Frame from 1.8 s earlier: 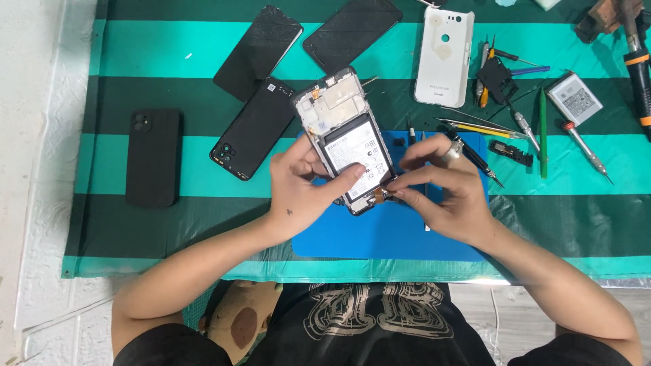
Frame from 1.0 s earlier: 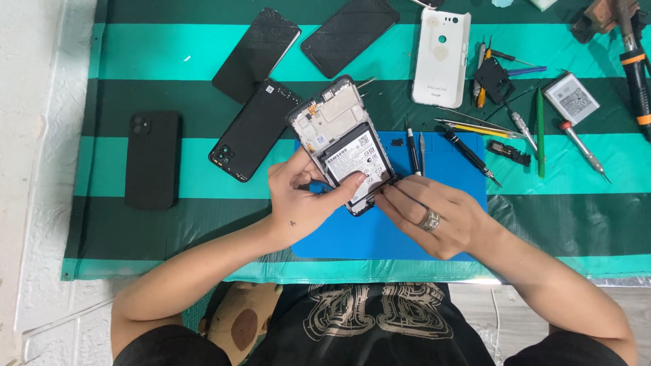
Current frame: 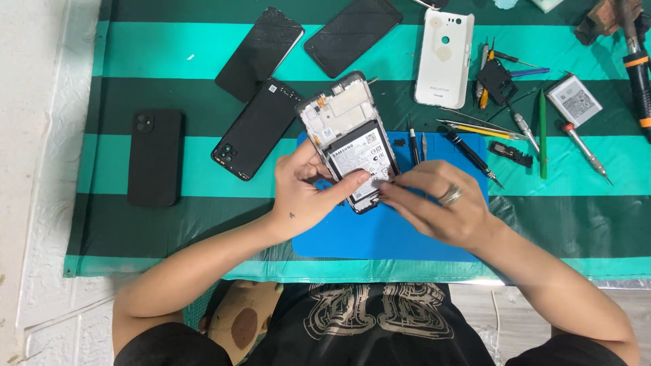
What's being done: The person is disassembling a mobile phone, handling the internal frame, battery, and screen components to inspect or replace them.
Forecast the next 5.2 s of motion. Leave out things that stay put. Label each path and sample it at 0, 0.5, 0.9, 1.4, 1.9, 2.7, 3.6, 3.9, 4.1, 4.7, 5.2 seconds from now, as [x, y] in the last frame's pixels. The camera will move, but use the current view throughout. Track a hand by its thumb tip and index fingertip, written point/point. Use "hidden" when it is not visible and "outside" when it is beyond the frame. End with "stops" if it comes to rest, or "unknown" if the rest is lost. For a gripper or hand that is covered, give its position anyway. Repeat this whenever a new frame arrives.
opened phone assembly with battery, screen and orange flex cable: [346, 142] [356, 141] [345, 127] [345, 116] [346, 115] [352, 117] [358, 124] [358, 122] [356, 120] [361, 124] [367, 131]
left hand: [366, 175]/[349, 150] [356, 153]/[353, 127] [347, 148]/[339, 115] [346, 149]/[335, 112] [347, 145]/[313, 107] [349, 155]/[319, 101] [354, 160]/[327, 101] [356, 160]/[322, 96] [356, 161]/[319, 95] [362, 168]/[324, 96] [365, 176]/[329, 100]
right hand: [393, 195]/[389, 191] [390, 184]/[391, 189] [395, 183]/[393, 186] [408, 167]/[395, 167] [411, 164]/[406, 148] [405, 166]/[399, 157] [398, 168]/[396, 163] [399, 165]/[398, 160] [396, 167]/[396, 161] [389, 184]/[396, 182] [388, 184]/[394, 181]

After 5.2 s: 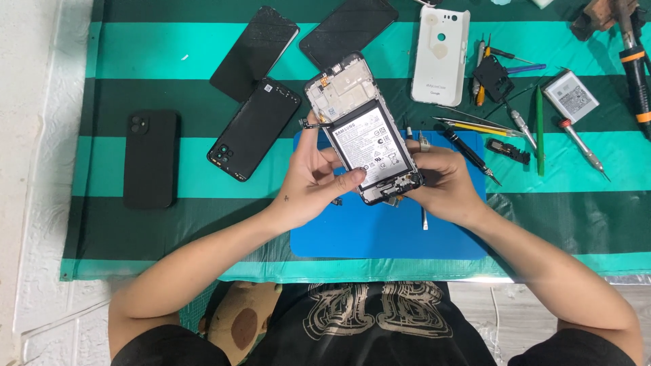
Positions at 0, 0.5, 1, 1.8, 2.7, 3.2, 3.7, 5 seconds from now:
opened phone assembly with battery, screen and orange flex cable: [362, 130] [362, 130] [364, 129] [343, 113] [358, 126] stops
left hand: [361, 176]/[324, 100] [357, 165]/[333, 106] [357, 162]/[334, 112] [335, 156]/[312, 106] [356, 161]/[328, 106] [360, 165]/[330, 107] [358, 160]/[329, 108] [362, 169]/[330, 108]
right hand: [385, 183]/[390, 180] [392, 187]/[396, 161] [394, 180]/[403, 159] [400, 171]/[405, 157] [395, 177]/[396, 161] [396, 170]/[396, 166] [394, 178]/[391, 171] [392, 172]/[411, 153]

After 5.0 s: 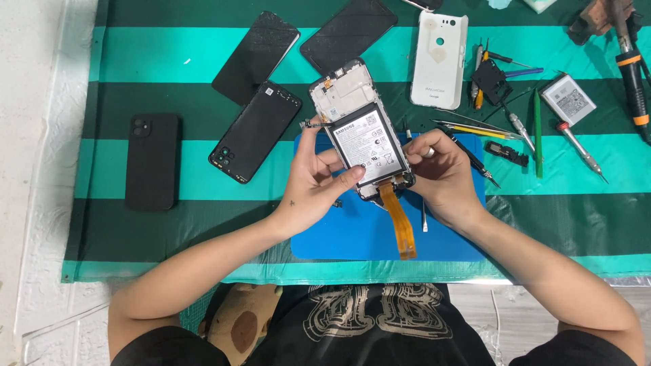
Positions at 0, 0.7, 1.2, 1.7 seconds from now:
opened phone assembly with battery, screen and orange flex cable: [360, 130] [346, 106] [346, 111] [343, 121]
left hand: [363, 172]/[331, 112] [352, 151]/[319, 97] [352, 152]/[320, 95] [348, 146]/[324, 99]
right hand: [392, 175]/[411, 155] [497, 305]/[445, 322] outside [487, 221]/[491, 212]

